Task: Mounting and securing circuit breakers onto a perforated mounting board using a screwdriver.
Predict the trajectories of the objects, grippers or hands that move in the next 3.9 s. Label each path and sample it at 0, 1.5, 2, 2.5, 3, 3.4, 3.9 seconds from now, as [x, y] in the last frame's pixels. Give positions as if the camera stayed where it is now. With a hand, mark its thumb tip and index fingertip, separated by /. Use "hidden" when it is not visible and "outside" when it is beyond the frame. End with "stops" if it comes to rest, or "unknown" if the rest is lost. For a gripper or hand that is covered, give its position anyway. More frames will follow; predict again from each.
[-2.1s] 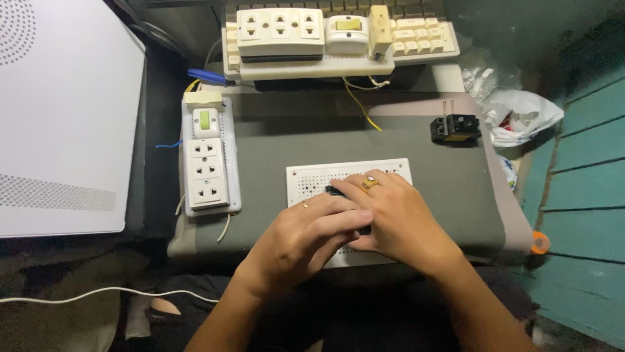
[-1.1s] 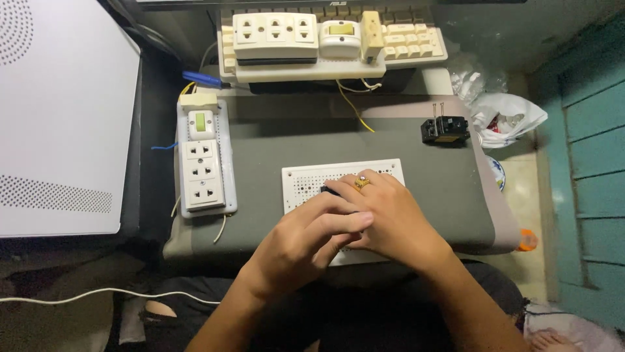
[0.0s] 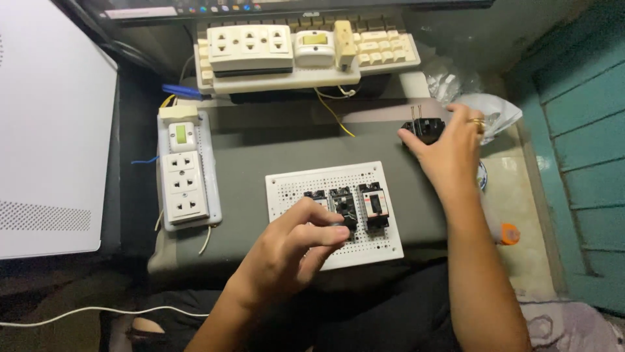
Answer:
black-handled screwdriver: [339, 226] [320, 224] [317, 227] [314, 230] [333, 227] [335, 230] [323, 236]
black circuit breaker: [424, 130] [421, 146] stops
left hand: [339, 244]/[339, 232] [330, 242]/[321, 229] [334, 249]/[335, 233] [333, 251]/[333, 232] [329, 249]/[330, 234] [331, 252]/[335, 235] [320, 251]/[310, 238]
right hand: [404, 134]/[452, 106] [328, 247]/[304, 204] [319, 253]/[301, 203] [317, 254]/[300, 203] [324, 252]/[302, 207] [322, 253]/[302, 200] [328, 249]/[315, 197]

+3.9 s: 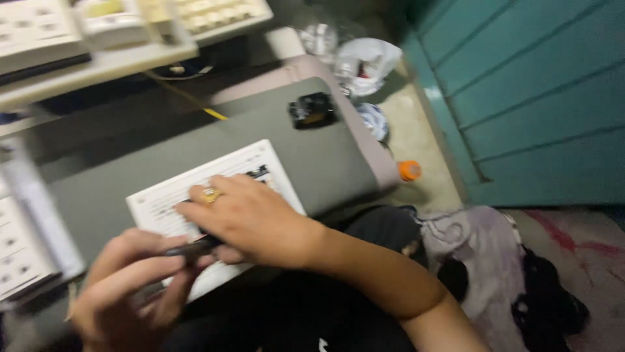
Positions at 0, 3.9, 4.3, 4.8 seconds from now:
black-handled screwdriver: [190, 249] [185, 229] [186, 235] [190, 241]
left hand: [195, 266]/[167, 259] [203, 246]/[174, 235] [197, 256]/[172, 245] [205, 257]/[177, 248]
right hand: [224, 253]/[182, 205] [384, 144]/[350, 117] [213, 247]/[173, 200] [214, 247]/[177, 199]

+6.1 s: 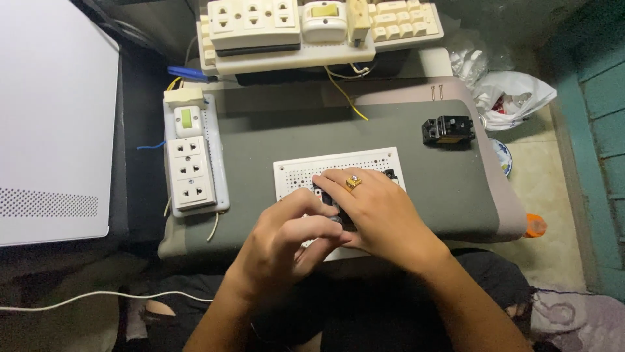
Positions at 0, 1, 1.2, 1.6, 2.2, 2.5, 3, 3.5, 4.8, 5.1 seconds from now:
black-handled screwdriver: [335, 220] [341, 215] [340, 209] [343, 216] [344, 218] [336, 216] [329, 219] [303, 230] [255, 226] [256, 227]
left hand: [345, 239]/[334, 223] [343, 235]/[337, 222] [340, 235]/[336, 217] [339, 236]/[338, 218] [340, 233]/[333, 218] [337, 231]/[327, 217] [334, 233]/[323, 217] [309, 242]/[270, 238] [259, 240]/[209, 241] [259, 241]/[211, 237]
right hand: [337, 238]/[318, 177] [335, 236]/[320, 179] [335, 235]/[319, 180] [337, 235]/[320, 178] [336, 235]/[321, 177] [335, 230]/[321, 176] [340, 230]/[320, 179] [338, 226]/[340, 217] [423, 87]/[447, 76] [422, 87]/[447, 78]

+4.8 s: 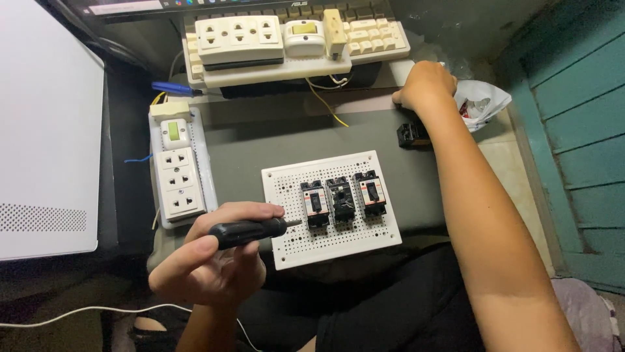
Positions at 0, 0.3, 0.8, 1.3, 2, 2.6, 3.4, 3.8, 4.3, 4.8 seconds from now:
black-handled screwdriver: [249, 231] [250, 232] [251, 199] [295, 174] [320, 174] [319, 177] [311, 184] [313, 177] [311, 183] [312, 185]
left hand: [253, 244]/[206, 247] [253, 245]/[208, 243] [267, 205]/[220, 201] [305, 180]/[286, 154] [322, 189]/[325, 169] [321, 190]/[320, 177] [318, 192]/[318, 182] [311, 189]/[317, 175] stops
right hand: [399, 100]/[419, 89] [398, 99]/[419, 91] [389, 146]/[386, 138] [323, 252]/[314, 196] stops

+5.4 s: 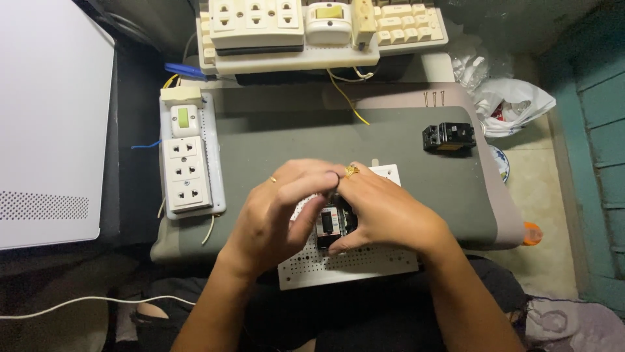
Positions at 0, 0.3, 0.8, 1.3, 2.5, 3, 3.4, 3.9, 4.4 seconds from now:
black-handled screwdriver: [333, 182] [328, 182] [322, 186] [320, 186] [321, 188] [325, 194] [314, 190] [298, 177] [305, 185]
left hand: [331, 195]/[337, 176] [333, 193]/[331, 179] [331, 197]/[329, 180] [328, 201]/[313, 178] [331, 205]/[319, 194] [333, 209]/[324, 201] [327, 203]/[312, 195] [330, 248]/[316, 179] [313, 257]/[314, 197]
right hand: [335, 254]/[329, 190] [332, 257]/[330, 194] [334, 246]/[328, 193] [332, 249]/[330, 195] [331, 245]/[330, 198] [325, 251]/[334, 197] [331, 242]/[324, 192] [329, 201]/[322, 190] [335, 202]/[330, 182]

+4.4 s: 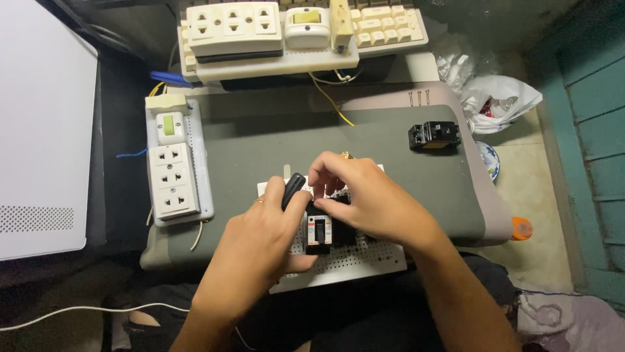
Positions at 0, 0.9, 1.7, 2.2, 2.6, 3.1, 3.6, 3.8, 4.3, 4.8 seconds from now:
black-handled screwdriver: [292, 190] [284, 189] [263, 193] [262, 194] [265, 193] [266, 196] [265, 196] [264, 191] [280, 190] [243, 179]
white-faced circuit breaker: [319, 231] [319, 231] [319, 231] [319, 231] [319, 231] [319, 231] [319, 231] [319, 231] [296, 230] [328, 218]
left hand: [302, 262]/[301, 202] [303, 256]/[293, 198] [305, 254]/[286, 196] [302, 251]/[283, 197] [304, 251]/[287, 197] [303, 253]/[289, 199] [304, 254]/[288, 199] [299, 249]/[288, 197] [297, 252]/[291, 201] [286, 231]/[277, 190]
right hand: [321, 206]/[315, 187] [363, 175]/[363, 156] [369, 159]/[369, 152] [395, 110]/[409, 97] [406, 97]/[427, 86] [404, 97]/[428, 83] [410, 91]/[439, 76] [440, 80]/[460, 86] [315, 267]/[297, 199] [331, 244]/[320, 180]

